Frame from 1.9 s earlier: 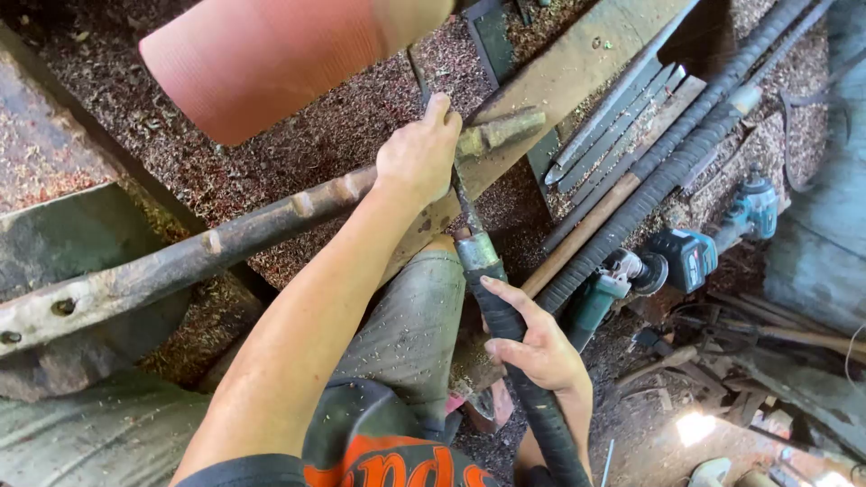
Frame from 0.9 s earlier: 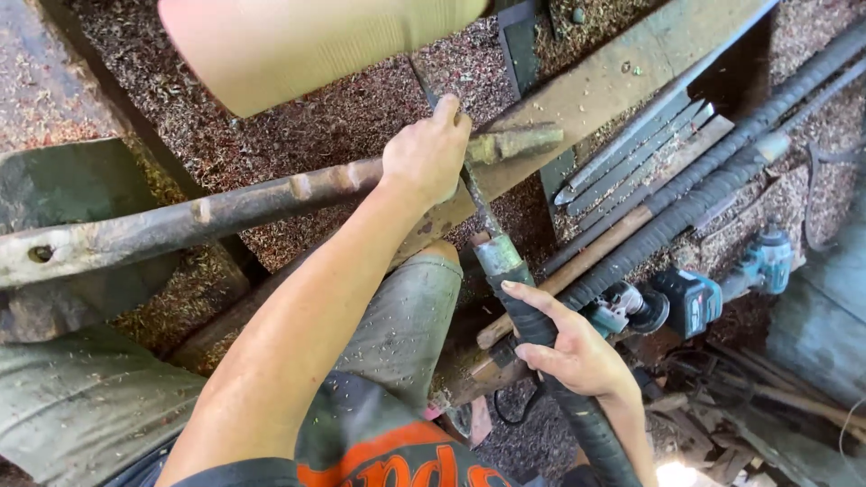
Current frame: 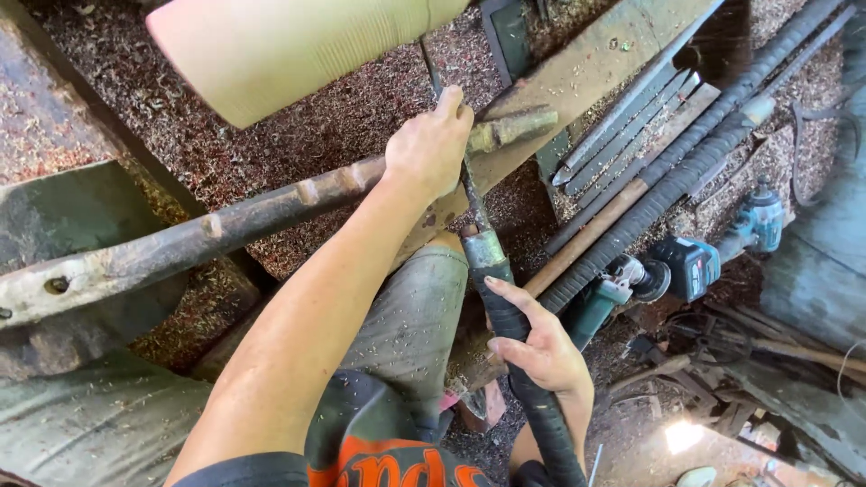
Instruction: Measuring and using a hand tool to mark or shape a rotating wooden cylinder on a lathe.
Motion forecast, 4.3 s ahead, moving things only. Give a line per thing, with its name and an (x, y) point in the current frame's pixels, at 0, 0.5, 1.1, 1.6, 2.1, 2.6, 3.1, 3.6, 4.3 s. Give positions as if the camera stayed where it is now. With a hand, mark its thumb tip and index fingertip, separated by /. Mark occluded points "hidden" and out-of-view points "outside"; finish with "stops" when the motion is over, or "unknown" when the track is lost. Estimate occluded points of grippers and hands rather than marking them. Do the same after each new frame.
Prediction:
long turning chisel with black wrapped handle and metal ferrule: (503, 303) (498, 302) (561, 280) (527, 288) (491, 303) (544, 283) (584, 244) (542, 274) (515, 294)
left hand: (444, 153)/(457, 120) (442, 151)/(458, 116) (449, 146)/(457, 110) (446, 146)/(458, 106) (442, 152)/(458, 113) (452, 147)/(461, 113) (460, 149)/(463, 105) (460, 139)/(469, 103) (468, 139)/(481, 109)
right hand: (495, 351)/(490, 286) (486, 349)/(483, 286) (564, 326)/(539, 262) (523, 336)/(511, 271) (476, 349)/(478, 288) (543, 332)/(525, 269) (596, 291)/(565, 234) (539, 324)/(528, 260) (499, 339)/(500, 271)

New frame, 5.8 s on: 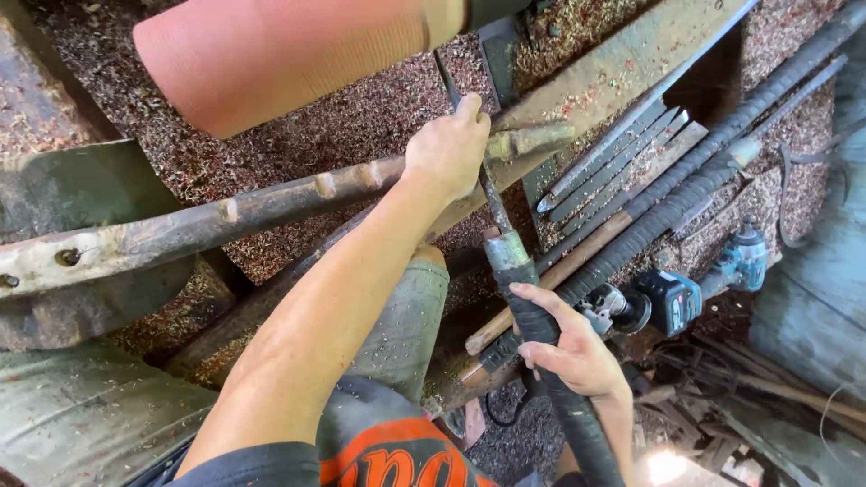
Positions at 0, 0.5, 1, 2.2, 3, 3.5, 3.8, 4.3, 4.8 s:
long turning chisel with black wrapped handle and metal ferrule: (530, 308) (510, 314) (551, 303) (501, 311) (567, 294) (526, 305) (499, 317) (484, 365) (413, 397)
notched wooden tool rest bar with holes: (273, 206) (273, 206) (273, 206) (273, 206) (273, 206) (273, 206) (273, 206) (240, 197) (151, 226)
left hand: (461, 156)/(472, 129) (460, 153)/(468, 129) (463, 149)/(468, 128) (455, 146)/(463, 121) (461, 153)/(467, 122) (456, 148)/(466, 119) (458, 154)/(472, 123) (407, 183)/(366, 156) (275, 170)/(229, 133)
right hand: (523, 355)/(516, 290) (497, 360)/(496, 297) (547, 350)/(532, 287) (491, 353)/(493, 292) (569, 339)/(549, 278) (520, 350)/(515, 288) (485, 356)/(490, 296) (466, 405)/(483, 341) (401, 451)/(426, 360)

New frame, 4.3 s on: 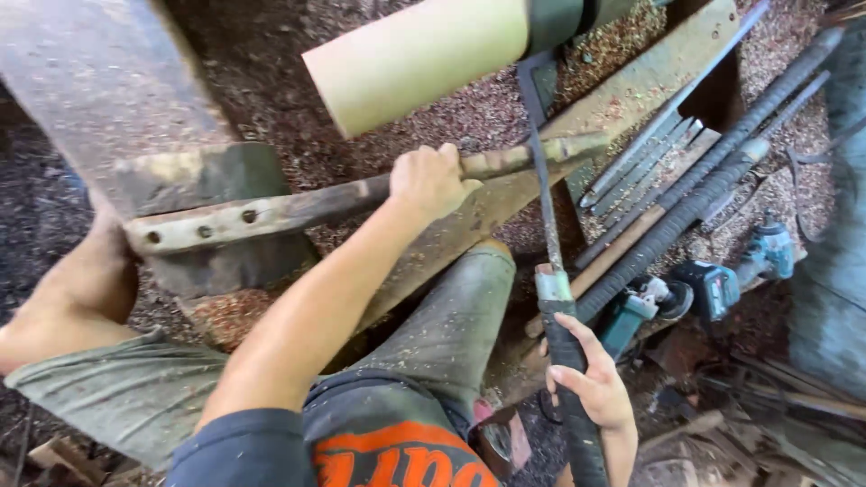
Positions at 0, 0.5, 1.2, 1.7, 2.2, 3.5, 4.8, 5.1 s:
long turning chisel with black wrapped handle and metal ferrule: (563, 338) (505, 366) (482, 375) (500, 335) (500, 317) (461, 337) (484, 335) (467, 339)
notched wooden tool rest bar with holes: (365, 193) (305, 216) (283, 233) stops
left hand: (481, 182)/(443, 165) (377, 179)/(337, 154) (377, 119)/(341, 23) (411, 211)/(421, 177) (405, 216)/(405, 176) (398, 211)/(411, 168) stops
right hand: (552, 374)/(558, 318) (503, 412)/(511, 335) (477, 416)/(493, 338) (493, 391)/(495, 295) (506, 371)/(489, 286) (455, 387)/(446, 322) (483, 385)/(469, 325) (460, 388)/(452, 327)

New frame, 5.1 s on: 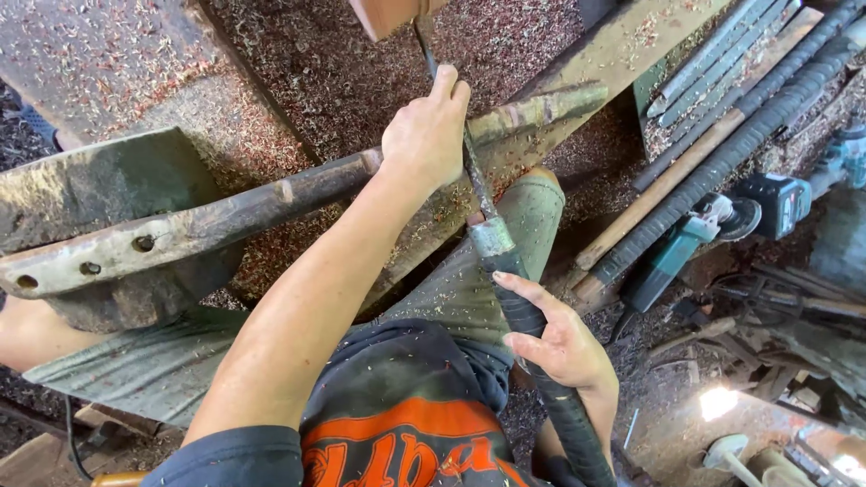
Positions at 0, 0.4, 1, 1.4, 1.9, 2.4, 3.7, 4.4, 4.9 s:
long turning chisel with black wrapped handle and metal ferrule: (516, 294) (506, 292) (565, 263) (579, 257) (519, 280) (512, 281) (531, 288) (693, 297) (661, 208)
left hand: (436, 149)/(453, 90) (455, 139)/(468, 88) (461, 134)/(468, 93) (464, 138)/(469, 90) (461, 135)/(474, 89) (458, 132)/(470, 82) (464, 146)/(484, 77) (351, 6)/outside (310, 10)/outside
right hand: (509, 346)/(498, 280) (509, 345)/(505, 272) (570, 321)/(546, 260) (580, 317)/(555, 255) (522, 339)/(513, 277) (517, 336)/(509, 274) (520, 341)/(518, 276) (640, 292)/(603, 245) (590, 176)/(602, 148)

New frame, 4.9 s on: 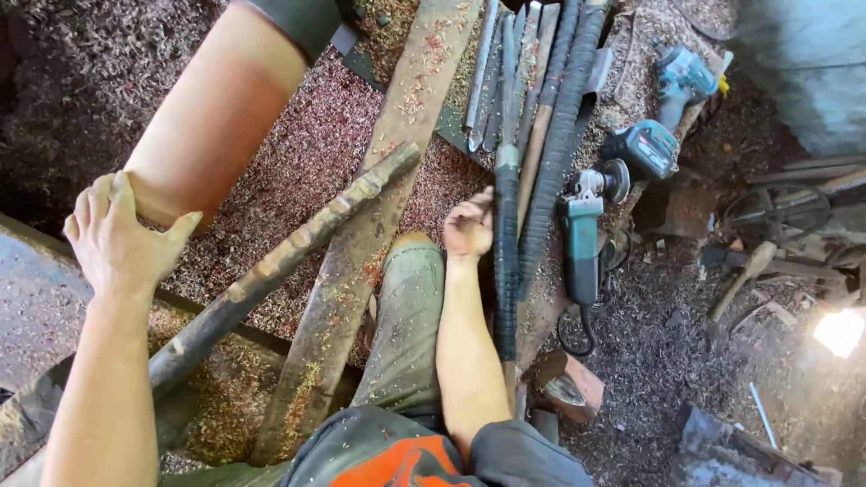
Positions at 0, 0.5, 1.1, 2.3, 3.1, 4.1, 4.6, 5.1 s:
long turning chisel with black wrapped handle and metal ferrule: (506, 223) (483, 198) stops
steel ruler: (483, 57) (474, 23) outside (175, 285) (138, 199) (99, 232) (103, 221) (156, 200)
notched wooden tool rest bar with holes: (230, 306) (230, 306) (225, 317) (249, 295) stops
left hand: (195, 222)/(120, 177) (210, 238)/(134, 190) (200, 366)/(178, 352) (192, 267)/(206, 203) (169, 263)/(166, 268) (159, 263)/(160, 276) (161, 265)/(160, 276) (159, 265)/(151, 279)
right hand: (493, 206)/(491, 179) (461, 103)/(484, 93) (473, 68)/(479, 75) (374, 179)/(365, 182) (307, 88)/(299, 110) (286, 98)/(292, 118) (281, 98)/(287, 117) (286, 106)/(284, 122)

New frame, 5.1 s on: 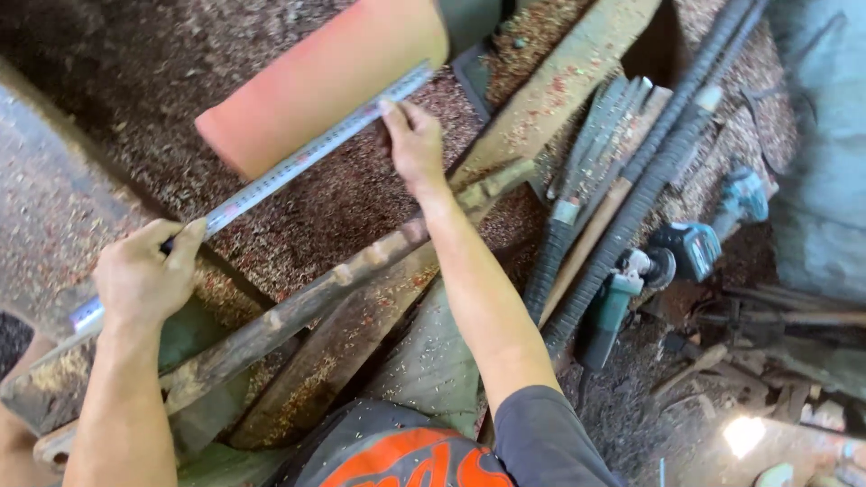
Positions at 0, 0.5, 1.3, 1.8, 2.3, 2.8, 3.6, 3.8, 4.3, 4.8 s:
steel ruler: (264, 187) (202, 159) (240, 186) (245, 175) (223, 181) (213, 166) (200, 194) (204, 184) (211, 177) (211, 179)
narrow pointed chisel with worn taped handle: hidden hidden hidden (809, 275) (671, 260) (527, 331) (545, 273) (550, 266) (549, 250) (543, 258)
long turning tool with thick ribbed black handle: (633, 216) (633, 216) (588, 211) (588, 186) stops
left hand: (200, 226)/(183, 235) (132, 242)/(128, 241) (185, 225)/(172, 229) (193, 210)/(179, 222) (170, 215)/(161, 233) (150, 211)/(140, 218) (157, 218)/(142, 236) (154, 209)/(141, 231) (153, 205)/(150, 233) (141, 215)/(148, 224)
right hand: (384, 104)/(374, 117) (587, 284)/(585, 287) (573, 239)/(573, 228) (772, 373)/(756, 321) (674, 329)/(648, 276) (543, 387)/(524, 344) (567, 334)/(554, 249) (571, 324)/(556, 239) (574, 306)/(558, 224) (568, 314)/(550, 230)

